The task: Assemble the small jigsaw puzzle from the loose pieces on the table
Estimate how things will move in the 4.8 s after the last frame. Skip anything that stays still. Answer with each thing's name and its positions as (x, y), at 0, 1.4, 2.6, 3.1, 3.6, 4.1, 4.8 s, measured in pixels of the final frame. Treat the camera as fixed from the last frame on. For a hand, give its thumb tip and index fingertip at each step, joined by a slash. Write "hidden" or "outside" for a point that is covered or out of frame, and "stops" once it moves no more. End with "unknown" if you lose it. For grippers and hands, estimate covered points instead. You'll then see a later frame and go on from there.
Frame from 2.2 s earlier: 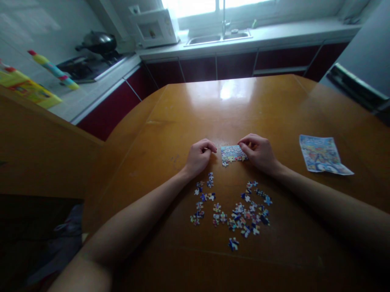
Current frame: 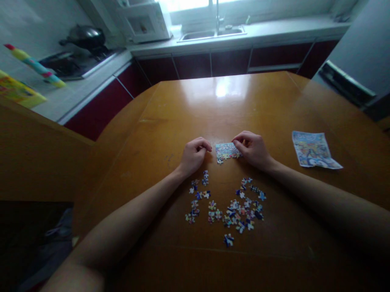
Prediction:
left hand: (204, 150)/(210, 153) (206, 152)/(215, 157) (206, 151)/(215, 156) (205, 151)/(213, 155) (205, 151)/(213, 156) (204, 149)/(211, 154) (198, 146)/(199, 145)
right hand: (234, 142)/(233, 145) (227, 172)/(224, 174) (241, 140)/(236, 141) stops

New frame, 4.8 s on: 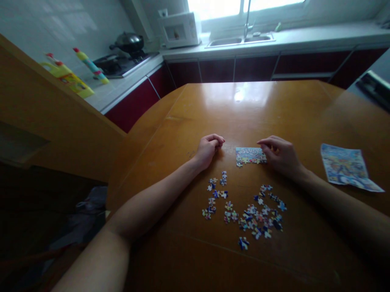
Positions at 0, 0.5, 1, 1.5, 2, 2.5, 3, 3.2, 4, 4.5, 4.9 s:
right hand: (262, 146)/(257, 146) (262, 146)/(257, 146) (264, 146)/(258, 146) (263, 147)/(257, 146) (262, 147)/(257, 146) (261, 147)/(256, 147) (261, 170)/(260, 173) (270, 184)/(268, 186) (273, 187)/(267, 184) (275, 186)/(275, 188) (279, 206)/(276, 206)

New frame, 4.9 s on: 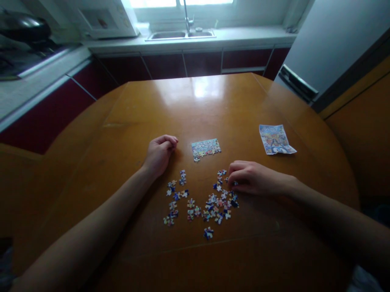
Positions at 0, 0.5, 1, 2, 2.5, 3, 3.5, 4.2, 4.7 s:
dark blue and white jigsaw piece: (208, 233) (208, 233) (208, 233) (208, 233) (208, 233) (208, 233) (208, 233) (209, 234) (217, 231)
right hand: (234, 190)/(231, 190) (235, 196)/(233, 195) (236, 198)/(232, 197) (237, 211)/(229, 209) (232, 211)/(227, 212) (231, 225)/(224, 221) (227, 226)/(216, 218) (227, 246)/(210, 234) (221, 209)/(216, 205)

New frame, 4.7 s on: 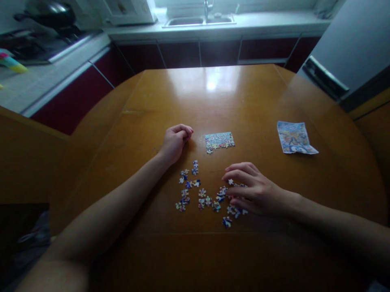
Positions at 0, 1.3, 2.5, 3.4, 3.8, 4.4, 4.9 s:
right hand: (232, 201)/(227, 197) (239, 172)/(232, 174) (248, 177)/(243, 188) (251, 151)/(244, 154) (249, 152)/(244, 155) stops

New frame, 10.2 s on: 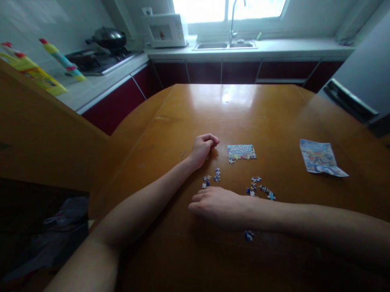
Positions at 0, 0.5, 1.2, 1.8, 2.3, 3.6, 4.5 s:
small multicolored jigsaw piece: (223, 181) (244, 154) (238, 158) stops
left hand: (214, 145)/(217, 145) (228, 150)/(231, 148) (237, 161)/(238, 157) (227, 157)/(235, 164) (226, 158)/(234, 165) (226, 157)/(237, 162) (222, 156)/(236, 160)
right hand: (199, 215)/(200, 220) (245, 152)/(244, 149) (244, 159)/(241, 161) (241, 160)/(238, 165) (240, 162)/(235, 164) (242, 159)/(238, 163) (249, 154)/(240, 158)

